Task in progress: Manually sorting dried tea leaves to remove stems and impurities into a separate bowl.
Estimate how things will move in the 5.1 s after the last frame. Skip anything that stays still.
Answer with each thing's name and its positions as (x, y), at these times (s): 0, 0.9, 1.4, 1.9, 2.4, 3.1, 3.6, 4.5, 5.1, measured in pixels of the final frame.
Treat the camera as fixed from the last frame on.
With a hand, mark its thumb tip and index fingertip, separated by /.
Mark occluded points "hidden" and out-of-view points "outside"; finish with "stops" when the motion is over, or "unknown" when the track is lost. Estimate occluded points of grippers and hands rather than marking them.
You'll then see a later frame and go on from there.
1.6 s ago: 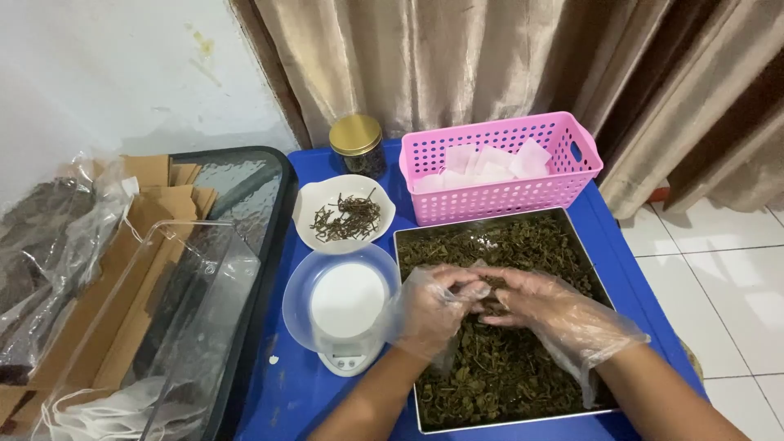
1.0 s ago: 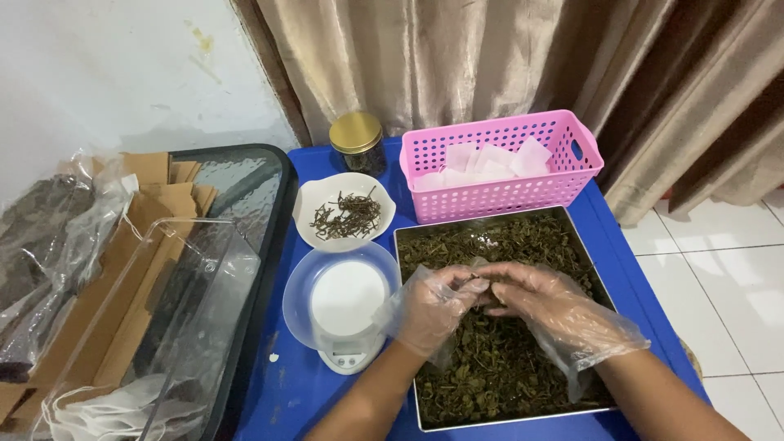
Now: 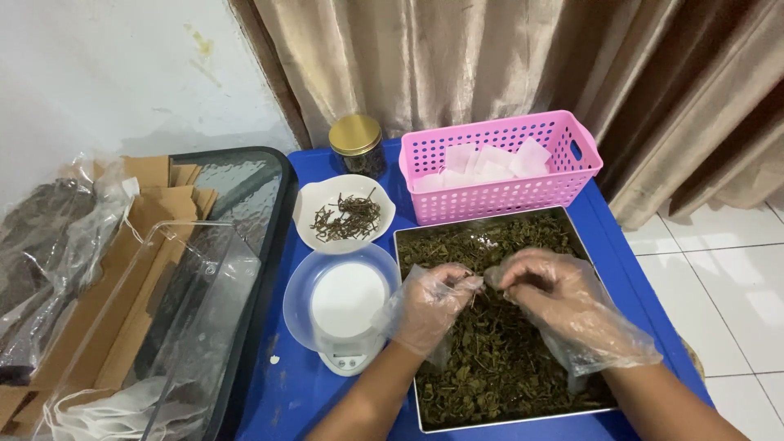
dried tea sprig: (495, 285) (509, 275) (389, 237) hidden hidden hidden hidden hidden hidden
small bunch of tea stems and leaves: hidden hidden hidden hidden hidden (480, 280) (482, 284) (493, 272) (505, 270)
left hand: (480, 279)/(472, 278) (501, 311)/(487, 279) (486, 382)/(483, 334) (456, 397)/(485, 321) (455, 385)/(489, 314) (475, 300)/(469, 276) (475, 302)/(475, 279) (460, 281)/(468, 267) (487, 370)/(478, 306)
right hand: (508, 286)/(498, 277) (515, 272)/(504, 261) (387, 239)/(383, 232) (359, 238)/(349, 221) (496, 357)/(503, 316) (504, 293)/(490, 275) (502, 300)/(480, 273) (505, 274)/(491, 259) (517, 268)/(498, 261)

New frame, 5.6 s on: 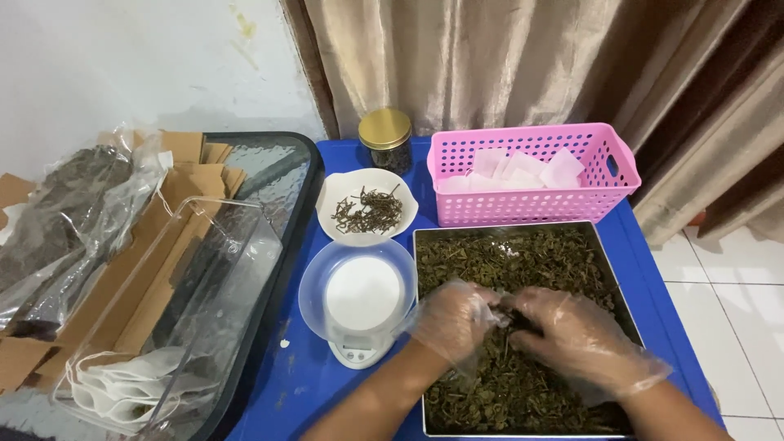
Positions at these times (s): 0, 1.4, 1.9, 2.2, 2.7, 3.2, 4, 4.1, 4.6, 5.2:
small bunch of tea stems and leaves: (507, 309) hidden hidden (497, 290) (503, 287) (502, 286) (502, 294) (502, 293) (499, 297) (496, 295)
left hand: (500, 317)/(504, 308) (464, 280)/(479, 272) (478, 280)/(484, 281) (509, 305)/(508, 283) (496, 299)/(502, 284) (502, 299)/(500, 286) (506, 293)/(497, 290) (501, 292)/(493, 293) (488, 289)/(486, 297) (478, 282)/(489, 278)
right hand: (516, 332)/(498, 304) (496, 335)/(487, 305) (491, 340)/(470, 331) (512, 306)/(505, 286) (513, 303)/(512, 281) (512, 302)/(512, 283) (504, 303)/(503, 291) (505, 304)/(503, 290) (504, 311)/(500, 297) (502, 313)/(496, 301)

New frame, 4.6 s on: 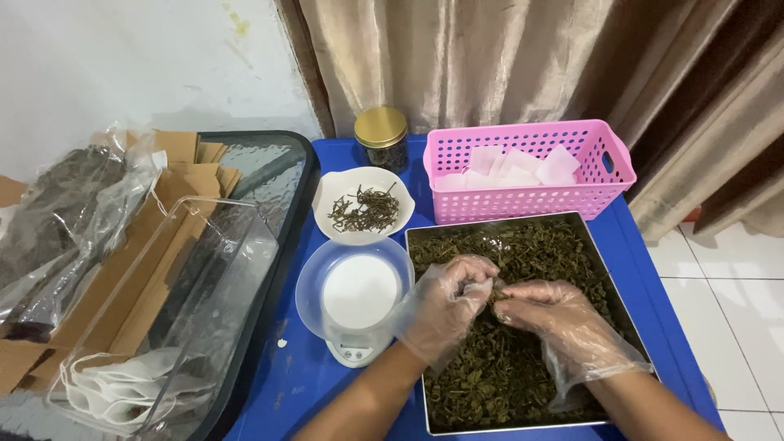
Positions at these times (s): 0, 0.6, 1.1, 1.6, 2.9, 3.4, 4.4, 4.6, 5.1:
small bunch of tea stems and leaves: (496, 293) (494, 292) (513, 278) (506, 289) (505, 287) (508, 255) (347, 159) hidden hidden
left hand: (486, 285)/(484, 293) (476, 278)/(487, 274) (491, 289)/(490, 291) (513, 299)/(497, 292) (500, 302)/(505, 299) (495, 313)/(501, 314) (478, 387)/(501, 341) (480, 363)/(490, 348) (443, 398)/(459, 384)
right hand: (502, 307)/(497, 293) (499, 309)/(494, 297) (549, 285)/(531, 280) (514, 299)/(510, 275) (511, 292)/(506, 282) (518, 253)/(514, 250) (352, 170)/(337, 168) (377, 182)/(384, 213) (498, 317)/(468, 294)

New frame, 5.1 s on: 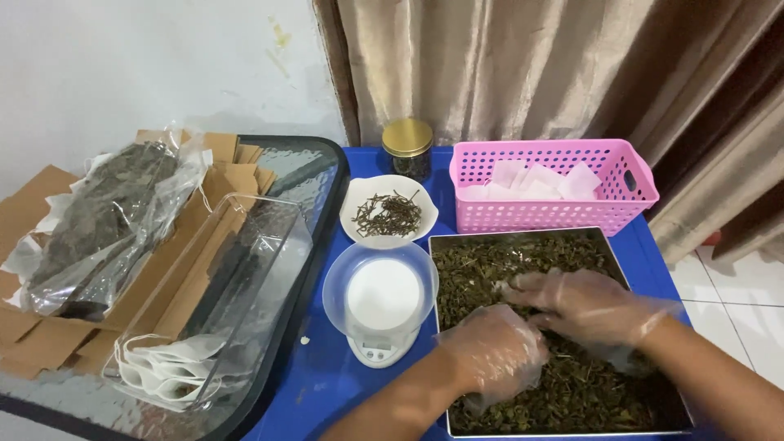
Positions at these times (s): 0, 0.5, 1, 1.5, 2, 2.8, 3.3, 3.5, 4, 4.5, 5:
pile of dried tea leaves: (554, 341) (554, 335) (554, 338) (555, 329) (544, 330) (538, 330) (545, 328) (557, 327) (542, 328) (544, 327) (560, 327)
left hand: (475, 396)/(491, 384) (500, 390)/(493, 396) (507, 387)/(500, 400) (517, 383)/(495, 397) (518, 339)/(508, 313) (506, 373)/(495, 284) (529, 312)/(524, 293) (555, 346)/(544, 314) (512, 328)/(525, 297) (513, 304)/(520, 289) (551, 329)/(540, 295)
right hand: (528, 321)/(498, 298) (440, 295)/(443, 242) (503, 296)/(471, 284) (624, 328)/(557, 266) (569, 380)/(564, 293) (552, 373)/(543, 291) (577, 325)/(581, 295) (572, 387)/(591, 342) (562, 350)/(543, 329) (588, 298)/(566, 268) (617, 297)/(589, 267)

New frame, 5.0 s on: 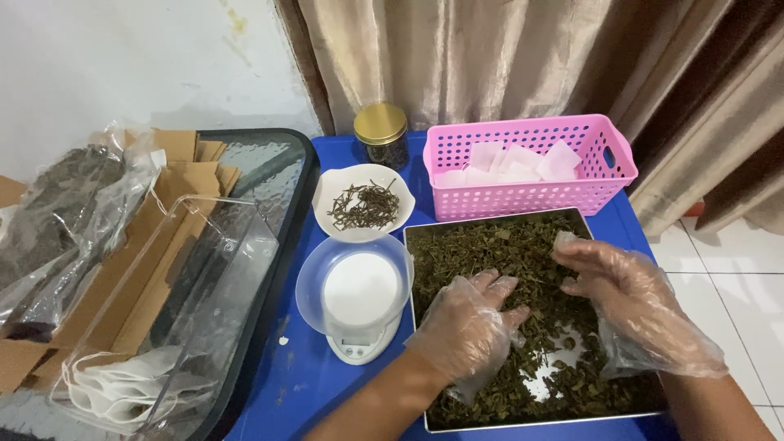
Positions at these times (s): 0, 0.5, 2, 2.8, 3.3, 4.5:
pile of dried tea leaves: (529, 318) (513, 320) (508, 327) stops
pinch of dried tea stems: hidden hidden (512, 291) (510, 291) (529, 289) (528, 288)
left hand: (523, 319)/(512, 284) (490, 290)/(491, 278) (494, 300)/(506, 278) (497, 306)/(512, 284) (484, 287)/(501, 275) (453, 395)/(461, 343)
right hand: (587, 283)/(559, 254) (537, 324)/(513, 289) (534, 290)/(521, 280) (525, 306)/(514, 281) (536, 292)/(526, 284) (531, 289)/(518, 287)

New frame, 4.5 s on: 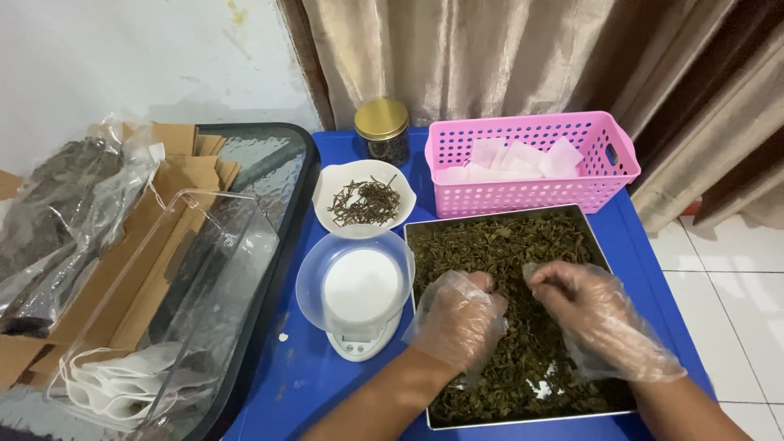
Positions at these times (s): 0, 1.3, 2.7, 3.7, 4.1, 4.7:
pinch of dried tea stems: (533, 287) (514, 294) (514, 293) (520, 291) (519, 293) (522, 285)
left hand: (455, 393)/(464, 341) (476, 297)/(483, 296) (517, 301)/(511, 284) (504, 286)/(507, 295) (506, 291)/(509, 291) (497, 294)/(509, 286)
right hand: (536, 287)/(523, 285) (523, 304)/(511, 293) (527, 301)/(520, 290) (531, 286)/(511, 276) (527, 295)/(511, 276) (538, 288)/(532, 275)

